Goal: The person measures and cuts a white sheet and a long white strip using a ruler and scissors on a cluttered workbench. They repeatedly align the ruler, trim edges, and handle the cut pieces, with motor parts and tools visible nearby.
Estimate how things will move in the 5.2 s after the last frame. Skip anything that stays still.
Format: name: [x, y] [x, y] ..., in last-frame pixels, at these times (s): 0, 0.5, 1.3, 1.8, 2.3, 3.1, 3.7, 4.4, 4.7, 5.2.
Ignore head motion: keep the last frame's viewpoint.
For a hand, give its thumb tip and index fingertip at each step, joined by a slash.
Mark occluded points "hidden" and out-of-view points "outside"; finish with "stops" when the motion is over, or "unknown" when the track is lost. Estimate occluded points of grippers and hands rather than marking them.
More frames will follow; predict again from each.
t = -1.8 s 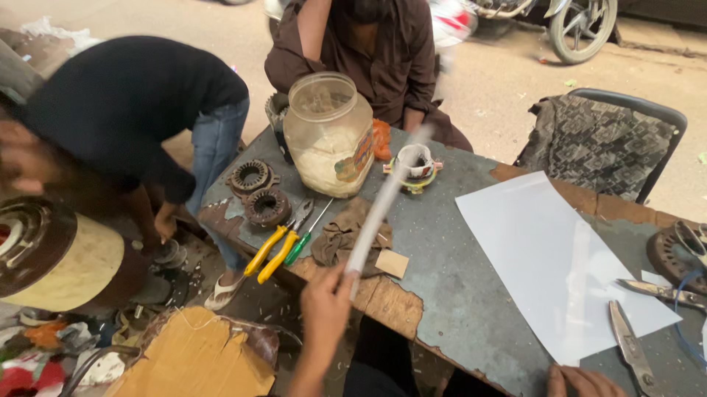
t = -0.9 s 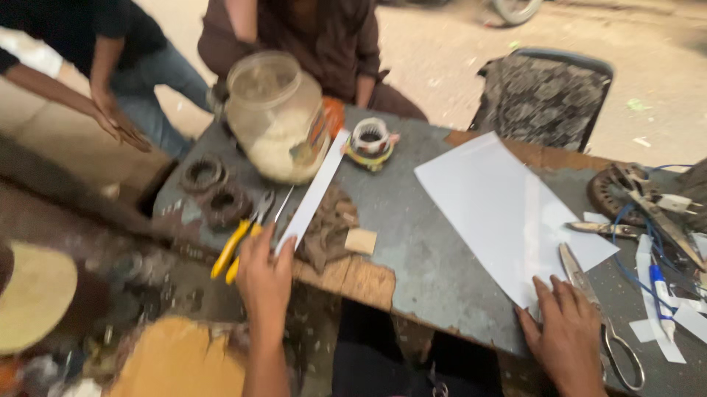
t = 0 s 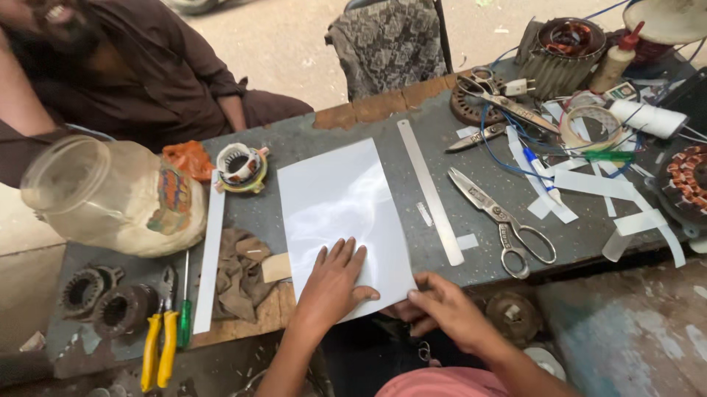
white plastic sheet: [342, 226] [354, 236] [351, 231] [350, 230] [353, 240] [347, 242] [345, 245] [342, 244] [343, 241] [352, 236]
steel ruler: [430, 193] [441, 209] [389, 245] [391, 239] [391, 227] [388, 218] [387, 214] [383, 210] [386, 211] [392, 213]
small cutter blade: [424, 214] [424, 214] [424, 214] [424, 227] [429, 271] [421, 289] [419, 281] [421, 281] [421, 274] [378, 138]
left hand: [379, 293]/[357, 243] [375, 288]/[365, 250] [374, 285]/[365, 248] [386, 229]/[369, 179] [385, 235]/[368, 171] [388, 232]/[367, 167] [384, 239]/[367, 166] [387, 242]/[366, 168] [388, 241]/[367, 167] [389, 235]/[371, 160]
right hand: [415, 292]/[408, 285] [465, 312]/[471, 280] [421, 318]/[409, 316] [425, 228]/[435, 223] [438, 274]/[434, 261] [417, 315]/[415, 306] [415, 312]/[414, 305] [416, 315]/[416, 310] [421, 305]/[421, 299] [386, 139]/[381, 136]

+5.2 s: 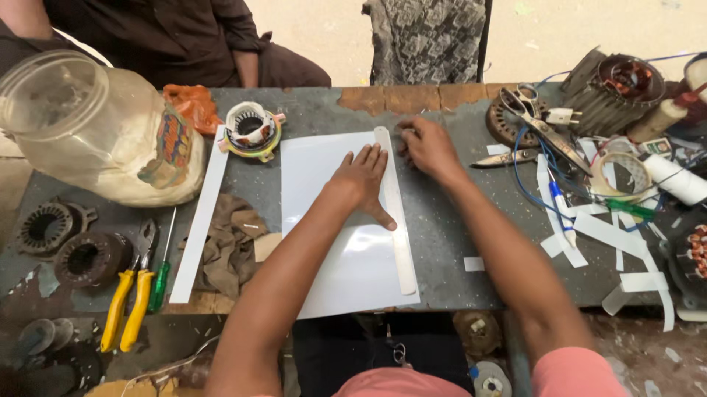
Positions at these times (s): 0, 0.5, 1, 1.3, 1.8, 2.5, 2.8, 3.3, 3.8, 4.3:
white plastic sheet: [348, 226] [350, 230] [348, 232] [351, 229] [349, 230] [349, 228] [344, 223] [339, 184] [339, 186] [335, 190]
steel ruler: [395, 211] [394, 211] [392, 210] [394, 205] [390, 213] [389, 216] [395, 297] [394, 244] [396, 225] [393, 211]
small cutter blade: [399, 130] [394, 134] [389, 133] [390, 133] [390, 133] [413, 258] [415, 266] [399, 176] [398, 183] [396, 185]
left hand: [389, 234]/[383, 151] [393, 238]/[384, 155] [392, 236]/[383, 154] [393, 236]/[384, 153] [390, 237]/[382, 155] [390, 233]/[382, 152] [396, 301]/[386, 217] [389, 268]/[381, 187] [393, 263]/[384, 184] [394, 263]/[384, 183]
right hand: [404, 132]/[398, 127] [395, 134]/[394, 128] [394, 132]/[391, 127] [425, 246]/[415, 238] [395, 135]/[392, 130] [423, 261]/[414, 254] [424, 269]/[415, 259] [408, 178]/[403, 173] [406, 182]/[401, 178] [405, 184]/[399, 179]

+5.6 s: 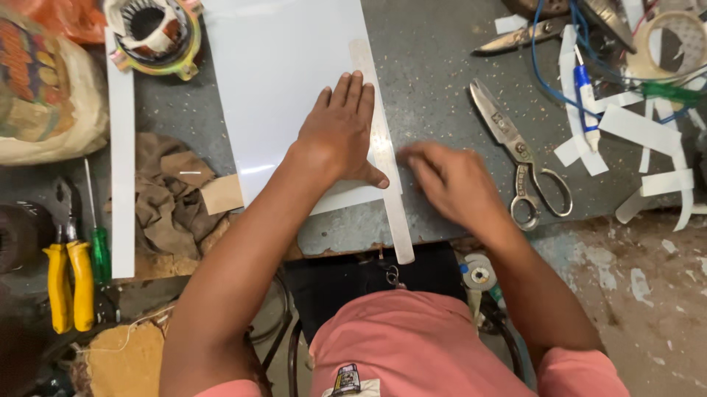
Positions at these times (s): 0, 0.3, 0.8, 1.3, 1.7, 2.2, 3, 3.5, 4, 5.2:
white plastic sheet: [298, 94] [304, 88] [312, 83] [304, 113] [377, 182] [463, 289] [510, 285] [504, 309] [539, 272] [548, 287]
steel ruler: [382, 152] [384, 166] [410, 210] [498, 152] stops
small cutter blade: [400, 158] [398, 154] [451, 133] stops
left hand: [386, 191]/[365, 85] [386, 189]/[369, 82] [389, 191]/[380, 87] [372, 212]/[366, 147] [471, 241]/[486, 233] [575, 274]/[578, 260] [535, 257]/[541, 244] [538, 262]/[540, 249] [533, 262]/[525, 248] [359, 280]/[358, 268]
right hand: [415, 162]/[406, 155] [411, 157]/[403, 148] [450, 211]/[457, 193] [416, 250]/[402, 254] [499, 249]/[504, 236] [572, 263]/[580, 258] [560, 263]/[561, 257] [542, 268]/[552, 255] [594, 253]/[608, 243] outside

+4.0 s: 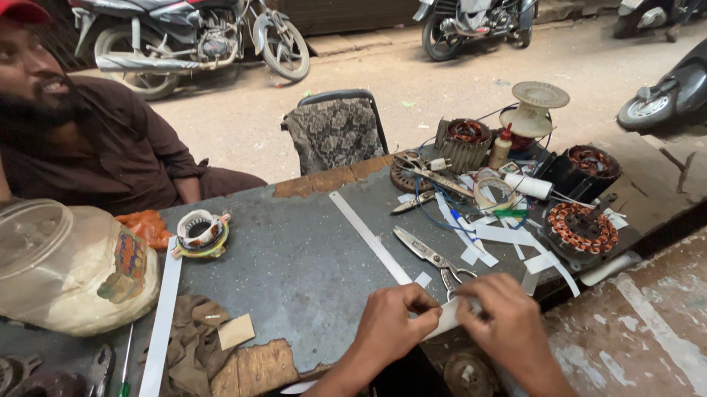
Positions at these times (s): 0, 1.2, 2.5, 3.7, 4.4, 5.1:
white plastic sheet: [444, 320] [455, 330] [301, 296] [299, 291] [309, 295] [297, 294]
steel ruler: [373, 241] [373, 241] [375, 275] [321, 306] [324, 291] [318, 282]
small white paper rectangle: [423, 280] [423, 280] [423, 280] [423, 280] [423, 280] [351, 304]
left hand: [435, 312]/[431, 307] [330, 378]/[328, 368] [327, 322]/[316, 258] [335, 306]/[317, 246] [331, 286]/[313, 240] [327, 283]/[307, 230]
right hand: [468, 296]/[469, 285] [560, 269]/[564, 279] [413, 353]/[419, 344] [330, 239]/[338, 238] [423, 261]/[416, 251] [354, 321]/[352, 310]

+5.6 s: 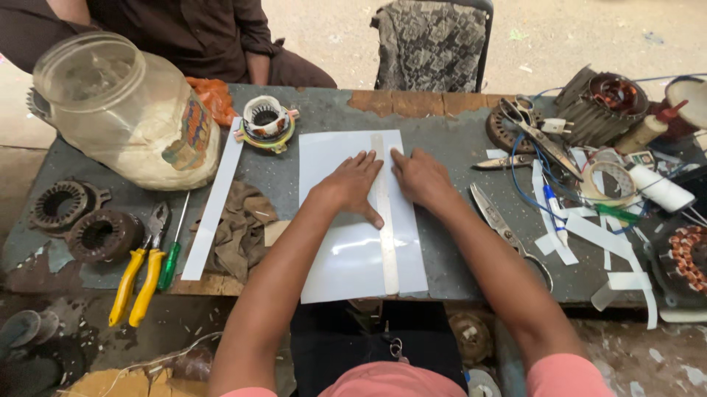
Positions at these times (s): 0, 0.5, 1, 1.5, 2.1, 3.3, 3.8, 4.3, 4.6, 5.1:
white plastic sheet: [359, 218] [357, 216] [357, 214] [357, 214] [358, 221] [349, 213] [351, 212] [348, 208] [350, 213] [350, 215]
steel ruler: [384, 214] [385, 206] [388, 203] [388, 202] [389, 210] [381, 202] stops
small cutter blade: [440, 198] [440, 198] [440, 198] [440, 198] [440, 198] [440, 198] [440, 198] [440, 198] [440, 198] [443, 175]
small white paper rectangle: [394, 149] [390, 135] [393, 131] [392, 129] [395, 137] [403, 244] [404, 244] [403, 242] [399, 250] [399, 250]
right hand: [395, 169]/[393, 151] [393, 152]/[390, 135] [394, 148]/[393, 131] [395, 146]/[393, 129] [394, 151]/[394, 135] [395, 263]/[406, 245] [394, 267]/[406, 243] [393, 271]/[406, 243] [429, 204]/[445, 198] [429, 174]/[434, 173]

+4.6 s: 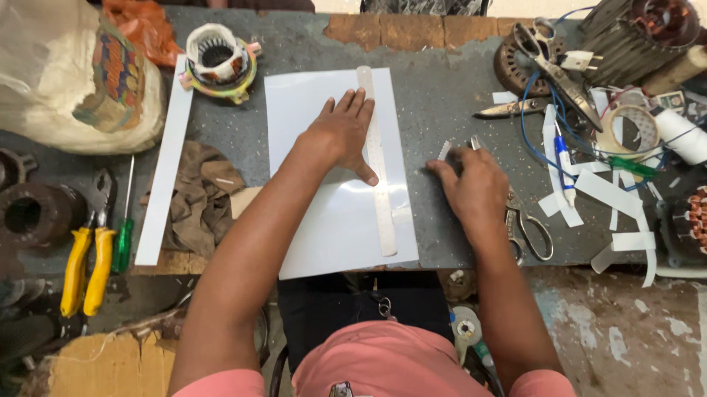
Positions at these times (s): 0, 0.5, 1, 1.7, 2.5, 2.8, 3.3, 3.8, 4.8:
white plastic sheet: [340, 176] [340, 178] [341, 175] [341, 175] [338, 171] [329, 183] [342, 170] [338, 154] [340, 151]
steel ruler: [377, 161] [378, 163] [377, 165] [378, 164] [375, 163] [370, 171] [382, 213] [383, 209] [386, 204]
small cutter blade: [444, 151] [448, 128] [380, 74] [396, 184] [390, 209] [372, 274] [393, 251] [417, 194] [390, 139]
left hand: [370, 191]/[369, 99] [369, 190]/[368, 101] [370, 186]/[369, 97] [370, 187]/[367, 98] [368, 186]/[367, 100] [361, 189]/[361, 104] [376, 234]/[373, 144] [375, 231]/[372, 143] [383, 232]/[375, 141]
right hand: [433, 167]/[453, 160] [435, 130]/[442, 128] [391, 82]/[383, 68] [412, 192]/[394, 186] [409, 219]/[395, 202] [387, 276]/[389, 260] [402, 262]/[409, 255] [432, 200]/[434, 194] [402, 141]/[391, 130]

